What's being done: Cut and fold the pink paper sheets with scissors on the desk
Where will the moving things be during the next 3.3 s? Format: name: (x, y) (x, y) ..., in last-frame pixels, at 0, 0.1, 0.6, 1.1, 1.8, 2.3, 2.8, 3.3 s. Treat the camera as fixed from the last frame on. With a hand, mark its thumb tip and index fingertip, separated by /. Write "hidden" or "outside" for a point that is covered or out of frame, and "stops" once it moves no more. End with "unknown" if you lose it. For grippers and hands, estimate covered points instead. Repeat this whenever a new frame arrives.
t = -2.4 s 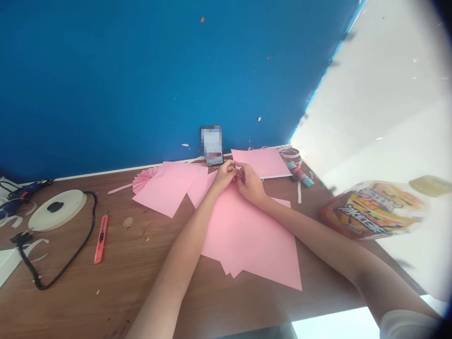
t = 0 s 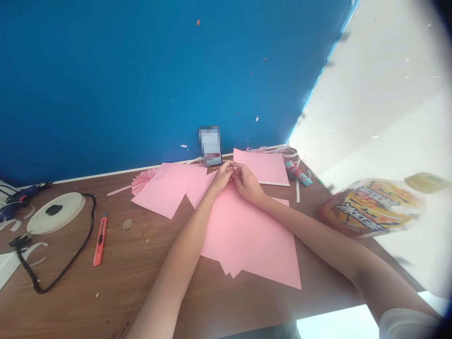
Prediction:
right hand: (238, 177)/(233, 166) (238, 177)/(233, 166) (239, 178)/(233, 164) (240, 177)/(235, 165) (240, 178)/(238, 163) (250, 171)/(252, 160) (239, 177)/(236, 165) (240, 176)/(239, 163)

